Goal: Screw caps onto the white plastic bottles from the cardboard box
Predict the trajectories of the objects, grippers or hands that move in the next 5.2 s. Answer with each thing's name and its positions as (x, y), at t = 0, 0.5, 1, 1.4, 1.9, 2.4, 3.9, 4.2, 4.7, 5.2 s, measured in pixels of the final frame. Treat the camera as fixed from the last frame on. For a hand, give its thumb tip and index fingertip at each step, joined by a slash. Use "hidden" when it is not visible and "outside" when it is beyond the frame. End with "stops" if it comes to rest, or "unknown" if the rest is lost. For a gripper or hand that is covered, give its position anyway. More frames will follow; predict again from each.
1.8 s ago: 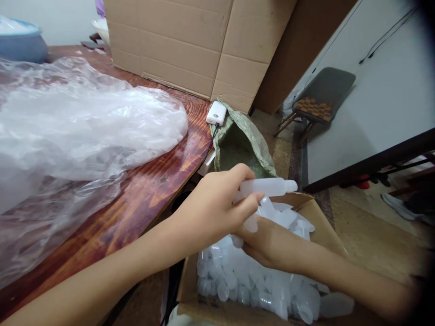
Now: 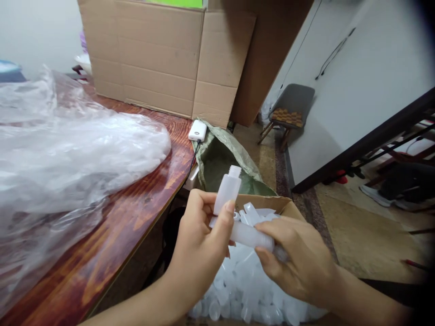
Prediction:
white plastic bottle: (241, 233) (222, 166) hidden hidden hidden hidden hidden hidden hidden hidden
white plastic bottle: (227, 193) (182, 153) (238, 207) (245, 216) (238, 228) (249, 244) hidden hidden hidden hidden
white plastic bottle: hidden hidden hidden hidden hidden hidden (248, 230) (246, 236) (247, 238) (239, 169)
translucent bottle cap: (266, 243) (228, 169) hidden hidden hidden hidden hidden hidden hidden hidden
translucent bottle cap: hidden (253, 186) (269, 197) (278, 213) (266, 229) (279, 256) hidden hidden hidden hidden
translucent bottle cap: hidden hidden (284, 205) (297, 222) hidden hidden (277, 233) (276, 239) (272, 247) (247, 170)
left hand: (227, 180)/(212, 183) (195, 159)/(179, 163) (241, 208)/(241, 207) (243, 216)/(242, 222) (230, 212)/(227, 232) (232, 206)/(225, 236) (248, 221)/(248, 221) (244, 215)/(249, 254) (236, 220)/(232, 232) (219, 196)/(218, 184)
right hand: (257, 249)/(255, 233) (238, 187)/(243, 179) (263, 198)/(255, 189) (270, 218)/(267, 201) (269, 240)/(258, 223) (274, 264)/(259, 227) (281, 242)/(273, 231) (286, 256)/(270, 241) (276, 274)/(264, 225) (246, 198)/(254, 178)

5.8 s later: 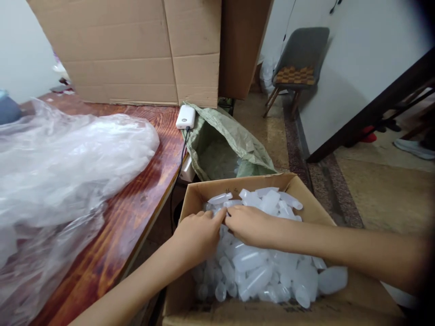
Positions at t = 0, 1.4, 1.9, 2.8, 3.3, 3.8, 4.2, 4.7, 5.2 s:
white plastic bottle: hidden (245, 245) (241, 254) (243, 253) (247, 219) hidden hidden hidden hidden
white plastic bottle: hidden hidden hidden hidden hidden (228, 205) (251, 218) (274, 278) (298, 312)
translucent bottle cap: hidden (267, 242) (269, 253) (274, 242) (276, 235) hidden hidden hidden hidden
translucent bottle cap: hidden hidden hidden hidden hidden hidden hidden (309, 276) (328, 314)
left hand: (214, 228)/(222, 213) (248, 221)/(243, 241) (242, 245)/(240, 258) (243, 230)/(229, 253) (233, 226)/(239, 221) (222, 213)/(222, 209) (255, 230)/(257, 219) (284, 237)/(277, 298) (295, 259)/(263, 313)

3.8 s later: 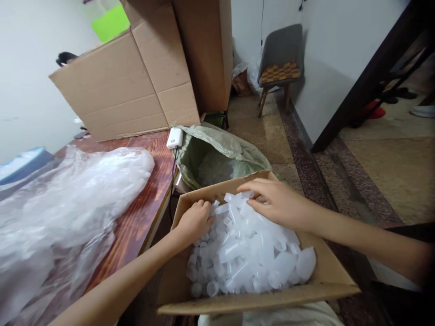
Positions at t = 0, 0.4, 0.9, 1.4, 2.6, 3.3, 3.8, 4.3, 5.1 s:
white plastic bottle: (216, 209) (224, 217) (222, 259) (224, 278) hidden hidden hidden hidden hidden
white plastic bottle: hidden hidden hidden hidden (210, 259) (211, 267) (207, 286) (183, 183) hidden
translucent bottle cap: hidden hidden (241, 253) (245, 277) hidden hidden hidden hidden hidden
translucent bottle cap: hidden hidden hidden hidden hidden (231, 261) (231, 286) (201, 179) hidden
left hand: (211, 217)/(212, 213) (225, 226)/(230, 217) (233, 226)/(226, 275) (226, 240)/(202, 282) (215, 267)/(220, 248) (215, 240)/(214, 264) (203, 245)/(194, 274) (196, 216)/(190, 197) (214, 238)/(209, 241)
right hand: (247, 200)/(238, 194) (245, 217)/(235, 212) (250, 262)/(240, 254) (261, 294)/(239, 243) (249, 276)/(247, 274) (246, 275)/(228, 273) (243, 288)/(232, 241) (211, 193)/(216, 178) (242, 274)/(232, 273)

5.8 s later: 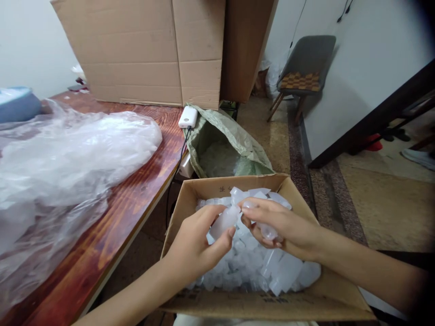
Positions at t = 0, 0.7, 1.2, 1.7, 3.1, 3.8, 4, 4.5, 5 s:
white plastic bottle: (224, 222) (229, 237) (225, 238) (226, 246) hidden hidden hidden hidden hidden
white plastic bottle: hidden hidden hidden hidden hidden (248, 243) (244, 251) (237, 246) (241, 242)
translucent bottle cap: (248, 207) (252, 228) (248, 239) hidden hidden hidden hidden hidden hidden
translucent bottle cap: (268, 231) (271, 236) (272, 239) hidden (265, 200) (274, 239) (268, 252) (261, 246) (262, 237)
left hand: (231, 228)/(230, 216) (232, 247)/(239, 228) (226, 224)/(217, 249) (224, 223)/(204, 248) (233, 232)/(230, 223) (257, 227)/(249, 248) (252, 220)/(242, 260) (242, 214)/(227, 250) (242, 216)/(234, 249)
right hand: (240, 211)/(242, 219) (253, 236)/(242, 221) (256, 251)/(240, 229) (263, 262)/(238, 241) (262, 194)/(256, 195) (266, 257)/(263, 239) (260, 267)/(257, 246) (274, 253)/(262, 233) (253, 210)/(253, 226)

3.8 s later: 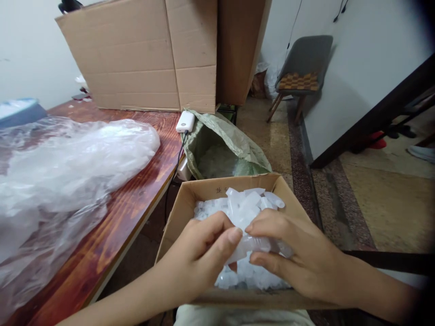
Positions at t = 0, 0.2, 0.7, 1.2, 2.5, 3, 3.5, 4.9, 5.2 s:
white plastic bottle: (235, 247) (230, 255) (224, 249) (228, 246) (231, 255) (229, 264) (233, 266) hidden hidden
translucent bottle cap: (259, 243) (253, 256) (246, 249) (249, 240) (250, 257) (250, 265) (258, 276) hidden hidden
translucent bottle cap: hidden hidden hidden hidden hidden hidden hidden (345, 202) (336, 213)
left hand: (242, 231)/(237, 252) (239, 224)/(230, 263) (229, 218)/(216, 254) (230, 220)/(223, 252) (236, 219)/(229, 258) (230, 227)/(224, 265) (239, 224)/(228, 270) (289, 290)/(276, 257) (274, 268)/(269, 252)
right hand: (252, 260)/(249, 243) (244, 271)/(244, 250) (256, 257)/(247, 237) (240, 214)/(243, 230) (242, 285)/(251, 257) (263, 275)/(250, 255) (259, 297)/(252, 268) (341, 205)/(334, 191) (329, 220)/(322, 205)

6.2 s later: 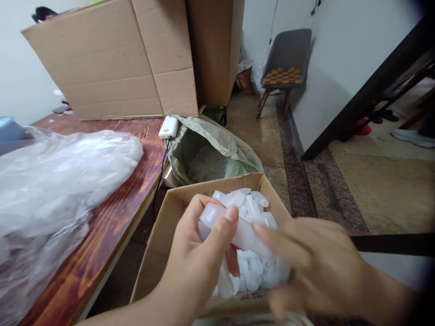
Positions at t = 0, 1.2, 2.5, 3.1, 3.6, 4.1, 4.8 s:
white plastic bottle: (224, 274) (228, 200) (227, 244) (216, 198) hidden hidden hidden
white plastic bottle: hidden hidden hidden hidden hidden (219, 208) (203, 248)
translucent bottle cap: hidden (255, 220) (251, 254) (235, 199) hidden hidden hidden
translucent bottle cap: hidden hidden hidden hidden hidden (243, 255) (233, 248)
translucent bottle cap: hidden hidden hidden hidden hidden (263, 262) (252, 250)
left hand: (234, 205)/(225, 223) (217, 171)/(219, 183) (225, 207)/(208, 247) (201, 168)/(202, 191) (225, 211)/(232, 202) (217, 213)/(219, 208) (215, 242)/(223, 249)
right hand: (274, 291)/(253, 228) (251, 228)/(254, 218) (255, 299)/(238, 246) (224, 220)/(234, 224) (229, 281)/(219, 271) (228, 238)/(221, 240) (230, 259)/(226, 237)

